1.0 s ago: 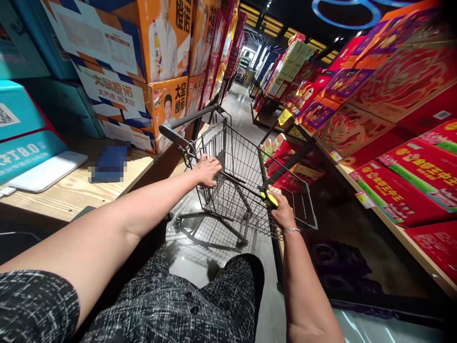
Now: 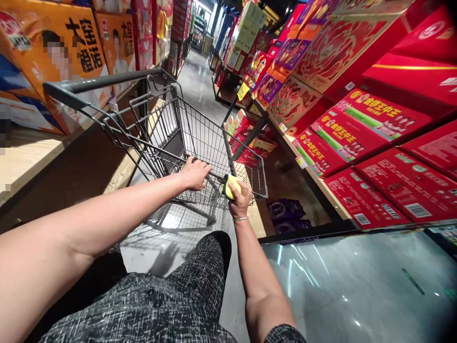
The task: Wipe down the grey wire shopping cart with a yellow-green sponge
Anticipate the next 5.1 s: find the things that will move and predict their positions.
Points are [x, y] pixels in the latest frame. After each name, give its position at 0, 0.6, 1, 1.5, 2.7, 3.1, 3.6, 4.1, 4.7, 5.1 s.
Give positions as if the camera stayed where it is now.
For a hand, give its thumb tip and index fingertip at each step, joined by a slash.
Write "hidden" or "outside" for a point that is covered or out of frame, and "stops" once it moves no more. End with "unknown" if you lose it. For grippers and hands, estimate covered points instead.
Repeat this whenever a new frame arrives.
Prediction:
grey wire shopping cart: [194, 152] [197, 155] [199, 154] [199, 151] [193, 144] [195, 150] [199, 154] [200, 163] [199, 167] [199, 166]
yellow-green sponge: [231, 188] [226, 206] [241, 203] [251, 201] [244, 184] [231, 188] [233, 198] [205, 209] [170, 210] [155, 236]
left hand: [205, 182]/[209, 171] [208, 184]/[215, 173] [204, 178]/[212, 171] [204, 177]/[212, 169] [197, 172]/[210, 162] [194, 172]/[206, 156] [199, 182]/[202, 169] [187, 181]/[189, 166] [178, 187]/[177, 184] [164, 179]/[172, 175]
right hand: [234, 194]/[228, 185] [232, 211]/[225, 206] [242, 210]/[238, 202] [254, 205]/[253, 197] [251, 193]/[245, 182] [236, 199]/[233, 183] [241, 204]/[230, 195] [209, 221]/[203, 202] [165, 221]/[155, 215] [158, 238]/[151, 235]

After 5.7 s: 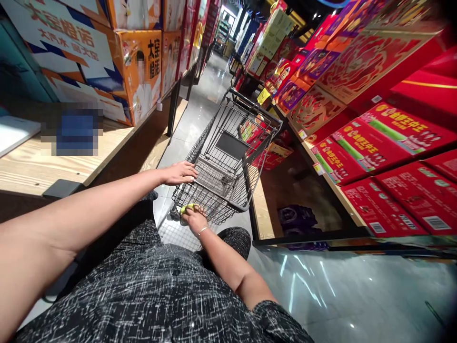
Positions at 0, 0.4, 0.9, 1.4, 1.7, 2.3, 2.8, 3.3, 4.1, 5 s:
grey wire shopping cart: [225, 162] [226, 163] [230, 160] [233, 161] [233, 160] [234, 160] [236, 161] [233, 157] [233, 157] [227, 152]
yellow-green sponge: [188, 212] [207, 193] [222, 198] [200, 216] [219, 197] [203, 212] [215, 200] [195, 212] [246, 164] [195, 181]
left hand: [193, 180]/[197, 180] [193, 176]/[195, 178] [201, 183]/[192, 183] [199, 179]/[190, 177] [195, 174]/[191, 172] [208, 183]/[204, 180] [205, 183]/[209, 179] [202, 177]/[197, 178] [198, 171]/[197, 175] [187, 158]/[184, 169]
right hand: [186, 216]/[180, 215] [209, 197]/[200, 192] [217, 203]/[212, 198] [194, 221]/[192, 221] [214, 204]/[209, 196] [201, 217]/[197, 214] [210, 206]/[204, 199] [191, 218]/[187, 216] [244, 172]/[242, 161] [196, 183]/[191, 179]

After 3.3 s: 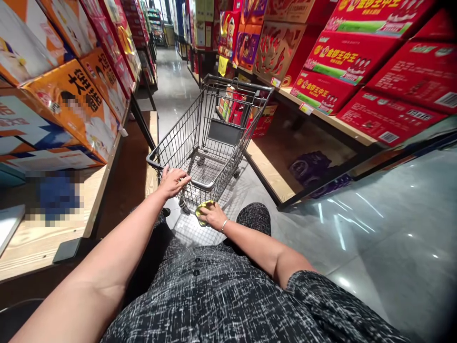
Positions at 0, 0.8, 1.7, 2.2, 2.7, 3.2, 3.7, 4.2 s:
grey wire shopping cart: [211, 145] [210, 145] [202, 143] [204, 143] [207, 142] [207, 145] [214, 152] [222, 157]
yellow-green sponge: [204, 211] [228, 144] [189, 184] [190, 187] [211, 146] [225, 140] [183, 186] [199, 178]
left hand: [190, 178]/[188, 180] [183, 175]/[186, 179] [166, 168]/[172, 179] [174, 173]/[176, 168] [171, 180]/[173, 170] [167, 180]/[170, 171] [165, 177]/[172, 171] [167, 183]/[175, 169]
right hand: [202, 218]/[198, 217] [230, 153]/[222, 144] [191, 186]/[184, 184] [193, 188]/[186, 188] [216, 148]/[208, 144] [230, 141]/[224, 139] [186, 191]/[177, 190] [202, 183]/[193, 180]

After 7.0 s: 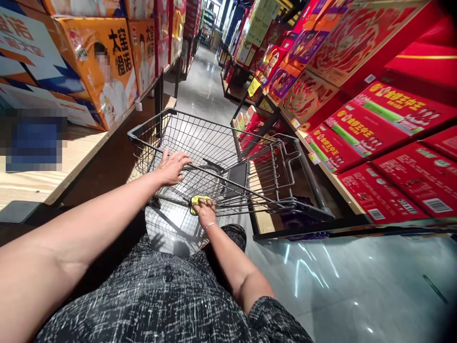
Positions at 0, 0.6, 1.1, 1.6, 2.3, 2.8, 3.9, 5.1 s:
grey wire shopping cart: [216, 171] [216, 170] [210, 166] [208, 164] [207, 166] [206, 162] [210, 158] [191, 149]
yellow-green sponge: [201, 204] [219, 202] [212, 205] [230, 188] [237, 203] [227, 198] [266, 186] hidden
left hand: [180, 175]/[191, 164] [189, 177]/[200, 160] [181, 168]/[187, 153] [193, 175]/[205, 159] [196, 174]/[204, 159] [193, 172]/[203, 158] [206, 178]/[218, 165] [171, 157]/[176, 158]
right hand: [199, 207]/[194, 205] [217, 207]/[212, 201] [211, 210]/[205, 206] [226, 196]/[220, 187] [236, 208]/[231, 201] [227, 203]/[219, 196] [266, 192]/[261, 178] unknown

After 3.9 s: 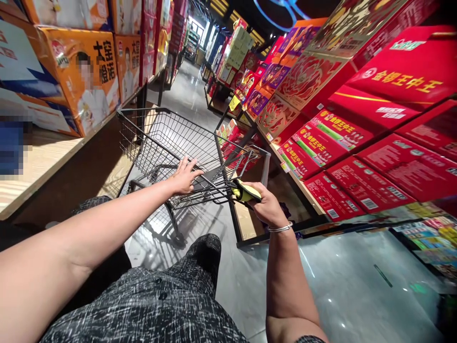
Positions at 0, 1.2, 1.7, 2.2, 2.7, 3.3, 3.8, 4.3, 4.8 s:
grey wire shopping cart: [194, 167] [175, 157] [178, 156] [175, 154] [177, 153] [166, 152] [175, 152] [173, 150] [180, 143]
yellow-green sponge: [245, 191] hidden [235, 160] [185, 162] [183, 176] [234, 174] [147, 179] [245, 172] [160, 156]
left hand: [190, 186]/[202, 173] [155, 165]/[160, 166] [150, 158]/[153, 161] [152, 161]/[156, 162] [152, 159]/[155, 160] [119, 147]/[157, 154] [100, 143]/[137, 166] [106, 138]/[110, 129] [143, 176]/[139, 157]

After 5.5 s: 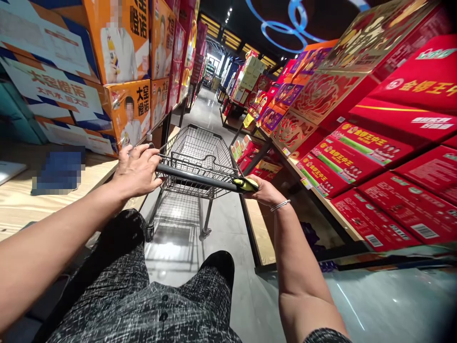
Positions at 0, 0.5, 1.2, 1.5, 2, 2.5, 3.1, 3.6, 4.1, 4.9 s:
grey wire shopping cart: [196, 164] [197, 165] [193, 168] [197, 165] [203, 165] [207, 171] [217, 178] [219, 181] [221, 186] [218, 195]
yellow-green sponge: [244, 184] [229, 181] [213, 185] [237, 180] [232, 185] [221, 182] [181, 178] [226, 181] [218, 180] [211, 158]
left hand: [163, 178]/[166, 158] [162, 161]/[154, 131] [169, 162]/[171, 138] [223, 213]/[228, 193] [230, 207]/[235, 194] [197, 191]/[208, 185] [175, 150]/[180, 167] [186, 175]/[191, 161] [190, 163]/[185, 149] [190, 152]/[187, 140]
right hand: [244, 196]/[242, 184] [229, 190]/[229, 178] [216, 192]/[212, 179] [235, 184]/[236, 177] [235, 189]/[231, 188] [224, 191]/[216, 180] [185, 186]/[176, 174] [233, 189]/[226, 178] [223, 188]/[218, 176] unknown

